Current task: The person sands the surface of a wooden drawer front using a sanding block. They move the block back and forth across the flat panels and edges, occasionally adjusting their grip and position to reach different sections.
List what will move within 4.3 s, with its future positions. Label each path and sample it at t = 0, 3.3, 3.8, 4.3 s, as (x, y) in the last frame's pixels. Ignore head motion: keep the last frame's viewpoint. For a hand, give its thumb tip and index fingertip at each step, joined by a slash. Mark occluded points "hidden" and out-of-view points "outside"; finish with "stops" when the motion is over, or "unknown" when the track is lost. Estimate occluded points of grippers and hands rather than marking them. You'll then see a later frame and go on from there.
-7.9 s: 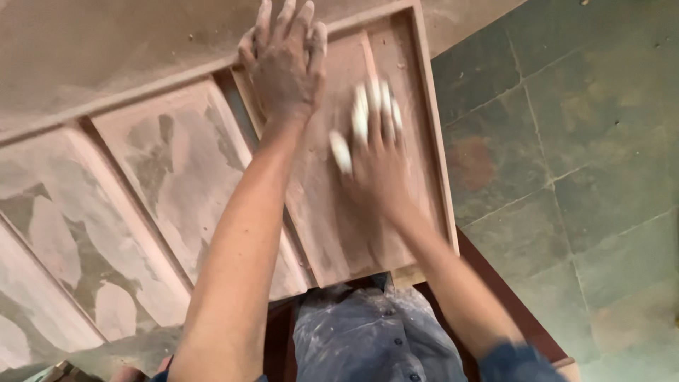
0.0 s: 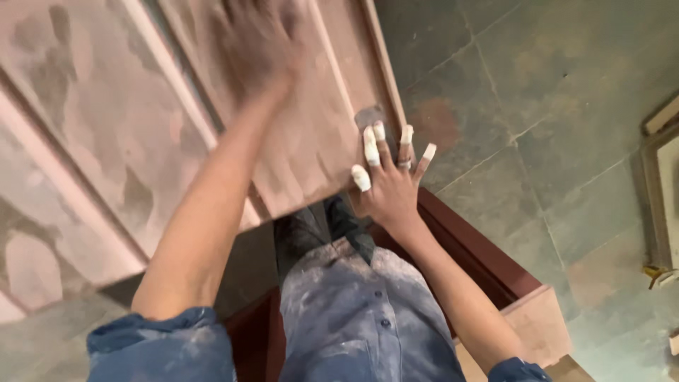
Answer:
small grey sandpaper piece: (369, 119) (376, 131) (380, 124) (399, 163)
right hand: (363, 172)/(374, 138) (385, 170)/(371, 141) (388, 173)/(377, 145) (408, 217)/(403, 178)

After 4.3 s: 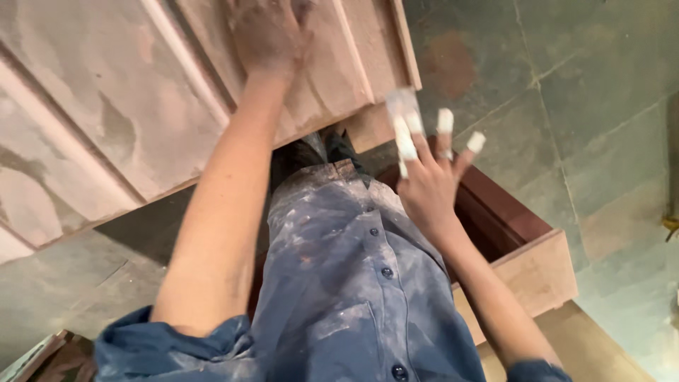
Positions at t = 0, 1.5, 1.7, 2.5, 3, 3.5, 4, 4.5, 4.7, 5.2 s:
small grey sandpaper piece: (402, 106) (396, 75) (392, 65) (380, 38) (377, 45) (376, 31) hidden hidden hidden hidden
right hand: (410, 170)/(406, 125) (374, 139)/(389, 100) (364, 132)/(384, 89) (380, 88)/(397, 41) (426, 57)/(446, 2) (353, 87)/(377, 39) (331, 41)/outside outside outside outside

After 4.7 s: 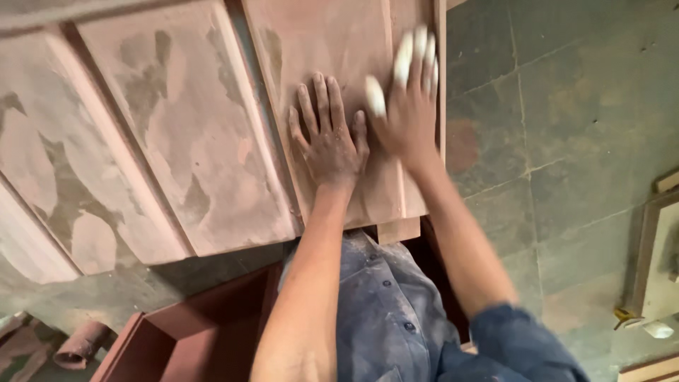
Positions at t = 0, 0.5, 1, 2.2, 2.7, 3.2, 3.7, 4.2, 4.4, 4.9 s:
left hand: (357, 110)/(328, 75) (354, 108)/(326, 71) (354, 104)/(326, 67) (346, 102)/(315, 65) (351, 98)/(318, 59) (351, 93)/(318, 54) (349, 93)/(319, 57) (345, 96)/(322, 59) stops
right hand: (369, 82)/(406, 39) (371, 54)/(408, 11) (375, 11)/outside (352, 29)/outside (355, 15)/outside (366, 45)/(395, 1) (367, 47)/(403, 4) (368, 30)/outside (375, 102)/(398, 58) (369, 41)/outside

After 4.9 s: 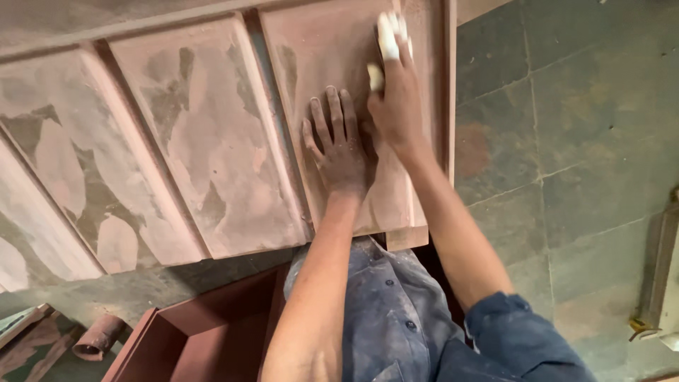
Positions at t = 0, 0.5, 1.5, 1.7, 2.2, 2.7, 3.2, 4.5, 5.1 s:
small grey sandpaper piece: hidden outside (391, 19) outside (398, 25) (402, 3) (379, 141) (385, 116) outside
left hand: (362, 126)/(342, 92) (362, 120)/(340, 87) (363, 107)/(335, 72) (362, 98)/(341, 61) (325, 7)/outside (330, 5)/outside (359, 70)/(385, 43) (343, 45)/(356, 7) (338, 24)/outside
right hand: (385, 75)/(387, 34) (413, 15)/outside (392, 14)/outside outside (398, 22)/(408, 5) (391, 18)/outside (369, 149)/(381, 142) (382, 130)/(393, 116) outside

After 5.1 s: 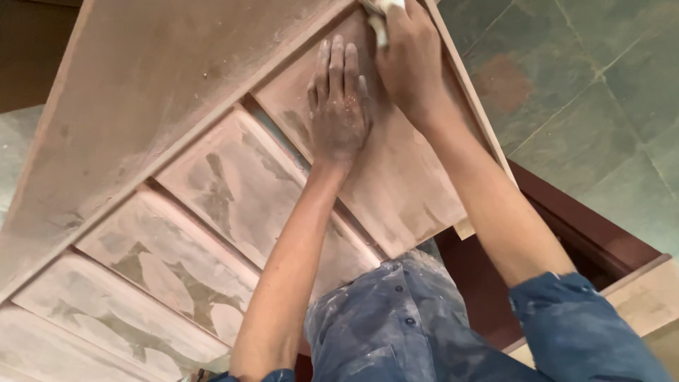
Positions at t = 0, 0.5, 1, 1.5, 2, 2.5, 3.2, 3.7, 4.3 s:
small grey sandpaper piece: (372, 10) (372, 19) (383, 44) (511, 336) (504, 334) (481, 247) (310, 125) (306, 95) (316, 61)
left hand: (359, 80)/(349, 46) (359, 78)/(347, 43) (359, 81)/(350, 44) (421, 190)/(434, 164) (431, 230)/(435, 210) (443, 214)/(438, 183) (337, 133)/(311, 114) (341, 104)/(311, 88) (373, 51)/(320, 48)
right hand: (382, 26)/(386, 19) (384, 35)/(383, 24) (402, 63)/(395, 49) (507, 337)/(509, 328) (506, 330)/(509, 323) (496, 245)/(495, 233) (445, 130)/(472, 98) (426, 101)/(460, 62) (429, 93)/(465, 53)

